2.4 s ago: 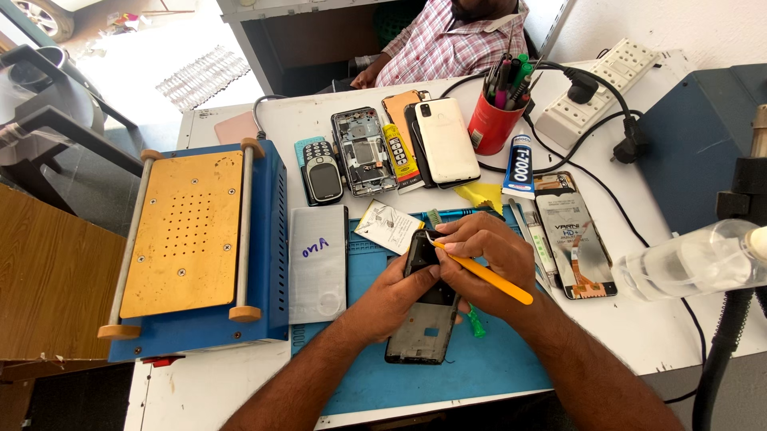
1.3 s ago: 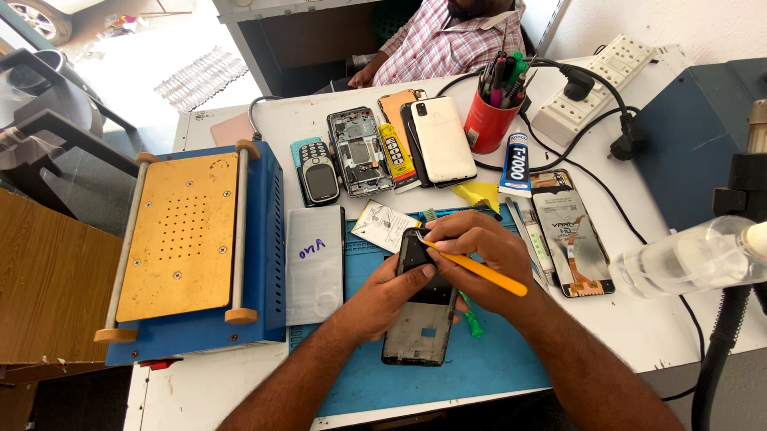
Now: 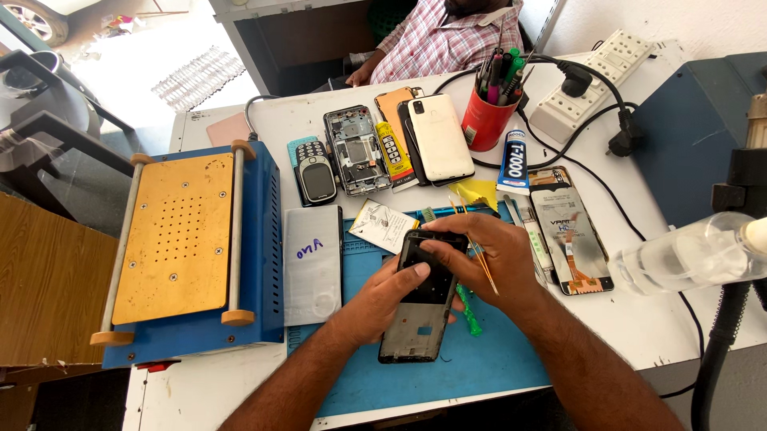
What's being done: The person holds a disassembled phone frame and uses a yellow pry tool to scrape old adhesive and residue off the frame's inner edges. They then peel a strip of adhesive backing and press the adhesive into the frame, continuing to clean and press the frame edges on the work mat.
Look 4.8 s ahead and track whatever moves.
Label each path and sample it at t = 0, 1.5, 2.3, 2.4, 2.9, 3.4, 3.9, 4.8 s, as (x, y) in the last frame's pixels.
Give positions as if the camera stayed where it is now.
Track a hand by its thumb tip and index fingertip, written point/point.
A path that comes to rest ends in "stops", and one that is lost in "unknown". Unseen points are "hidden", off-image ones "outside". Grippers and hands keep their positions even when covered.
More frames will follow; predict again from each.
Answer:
black and grey phone frame: (422, 297) (426, 312) (425, 298) (431, 279) (437, 276) (394, 239) (389, 273) (379, 339)
yellow tweezers pry tool: (482, 260) (530, 245) (495, 265) (502, 254) (516, 268) (536, 239) (431, 304) (536, 358)
left hand: (423, 262)/(446, 264) (379, 253)/(466, 254) (376, 238)/(456, 255) (390, 241)/(457, 252) (430, 280)/(460, 270) (386, 247)/(423, 233) (377, 281)/(377, 247) (371, 328)/(379, 294)
right hand: (430, 247)/(434, 224) (510, 220)/(495, 187) (447, 240)/(452, 216) (457, 223)/(463, 202) (490, 249)/(472, 222) (518, 233)/(493, 199) (422, 305)/(405, 283) (504, 338)/(487, 320)

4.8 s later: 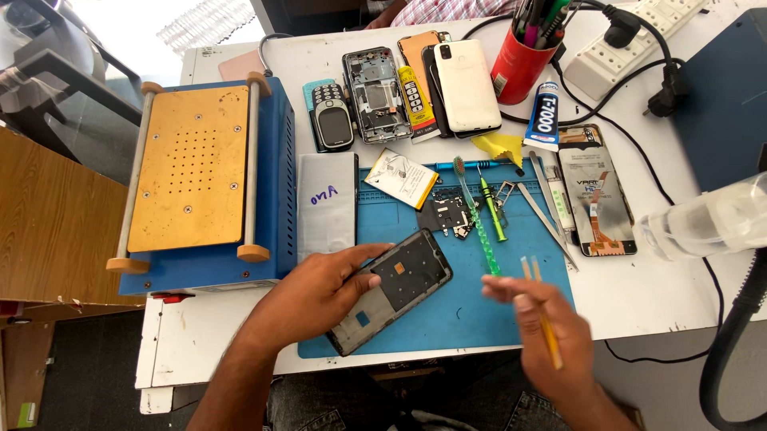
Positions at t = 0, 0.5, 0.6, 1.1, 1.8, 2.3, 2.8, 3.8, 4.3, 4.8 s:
black and grey phone frame: (388, 291) (415, 304) (420, 302) (421, 302) (434, 336) (416, 303) (425, 298) (421, 296) (420, 295) (417, 291)
yellow tweezers pry tool: (544, 318) (530, 310) (523, 312) (486, 308) (519, 334) (480, 310) (482, 305) (480, 305) (476, 305) (476, 299)
left hand: (382, 279)/(390, 249) (416, 290)/(423, 265) (423, 287)/(429, 262) (369, 315)/(349, 268) (412, 367)/(382, 287) (389, 290)/(378, 265) (397, 290)/(376, 281) (418, 330)/(396, 279) (402, 330)/(395, 280) (455, 356)/(442, 298)
right hand: (514, 298)/(497, 280) (516, 300)/(495, 264) (504, 304)/(489, 268) (451, 338)/(456, 274) (473, 343)/(480, 330) (454, 340)/(446, 296) (456, 331)/(450, 288) (454, 328)/(450, 284) (451, 322)/(441, 280) (455, 317)/(444, 276)

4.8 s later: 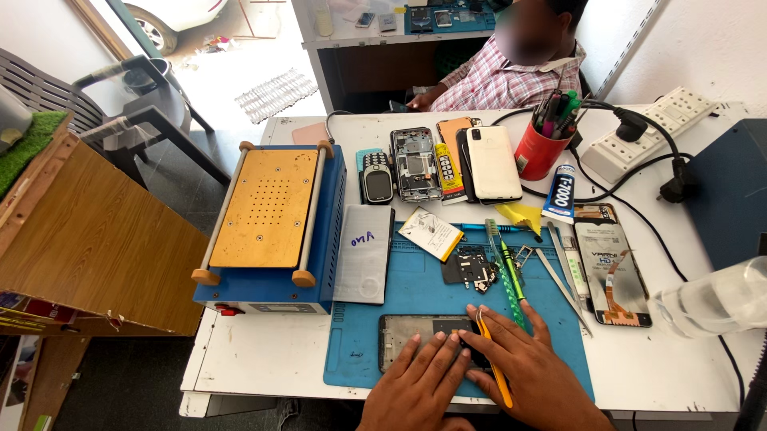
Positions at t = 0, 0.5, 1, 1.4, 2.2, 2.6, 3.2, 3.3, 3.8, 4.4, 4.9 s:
yellow tweezers pry tool: (494, 359) (546, 359) (535, 352) (532, 345) (534, 350) (532, 341) (527, 317) (518, 319) (531, 328) (525, 326) (524, 326)
green toothbrush: (506, 275) (506, 275) (510, 264) (500, 258) stops
left hand: (470, 418)/(460, 354) (454, 389)/(466, 352) (458, 387)/(469, 353) (454, 388)/(468, 353) stops
right hand: (472, 375)/(464, 332) (531, 348)/(515, 328) (514, 344)/(510, 325) (509, 345)/(504, 320) (507, 347)/(501, 330) (499, 342)/(497, 328) (498, 321)/(492, 316) (493, 324)/(487, 317) (500, 329)/(496, 322) (495, 329)/(489, 321) (494, 332)/(487, 318)

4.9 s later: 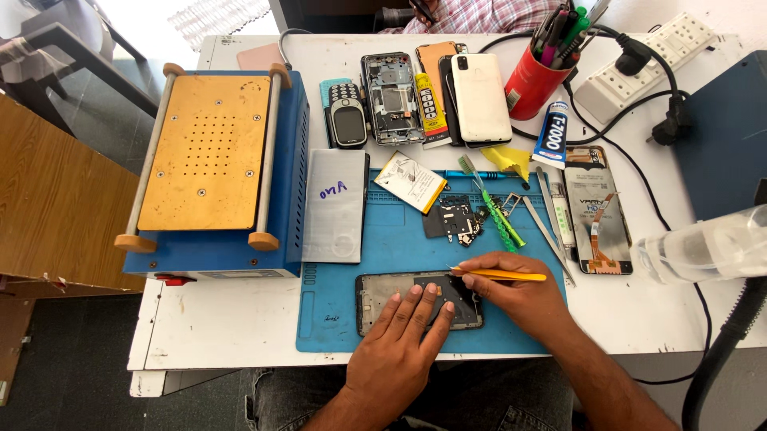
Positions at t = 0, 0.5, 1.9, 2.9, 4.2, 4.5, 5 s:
yellow tweezers pry tool: (501, 274) (506, 272) (506, 301) (444, 282) (435, 258) (435, 257) (428, 253)
left hand: (427, 339)/(446, 306) (434, 339)/(449, 307) (433, 338)/(447, 306) (437, 339)/(446, 307) stops
right hand: (471, 281)/(465, 267) (474, 277)/(468, 270) (472, 292)/(475, 284) (420, 286)/(415, 275) (417, 277)/(412, 262) (416, 277)/(414, 262) (409, 274)/(411, 261)

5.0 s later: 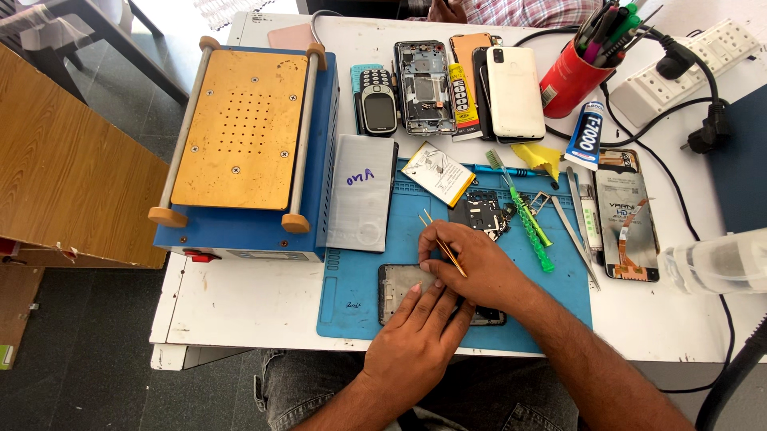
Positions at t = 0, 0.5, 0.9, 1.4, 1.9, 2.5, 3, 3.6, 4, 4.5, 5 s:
yellow tweezers pry tool: (446, 248) (447, 255) (448, 258) (450, 272) (542, 270) (469, 260) (478, 259) (509, 261) (523, 262) (490, 265) (476, 272)
right hand: (426, 267)/(429, 255) (426, 267)/(430, 262) (429, 269)/(424, 259) (434, 275)/(419, 260) (531, 255)/(498, 241) (452, 272)/(450, 261) (460, 264)/(465, 255) (487, 265)/(491, 253) (496, 265)/(497, 253) (480, 273)/(474, 262) (478, 272)/(480, 267)

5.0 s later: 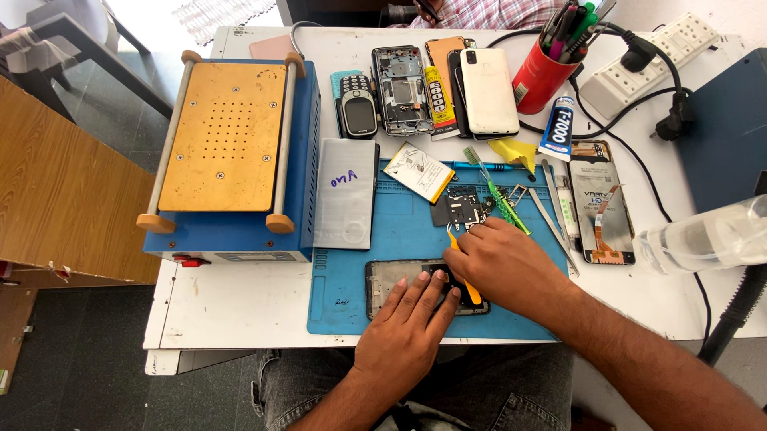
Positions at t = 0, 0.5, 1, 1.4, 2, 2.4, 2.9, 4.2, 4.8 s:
yellow tweezers pry tool: (464, 267) (458, 264) (470, 257) (472, 259) (473, 266) (490, 266) (493, 268) (506, 263) (488, 261)
right hand: (466, 267)/(467, 262) (461, 266)/(464, 261) (461, 265)/(469, 258) (459, 269)/(459, 254) (464, 272)/(466, 260) (477, 275)/(475, 258) (476, 273)/(476, 258) (493, 269)/(496, 259) (473, 265)/(468, 246)

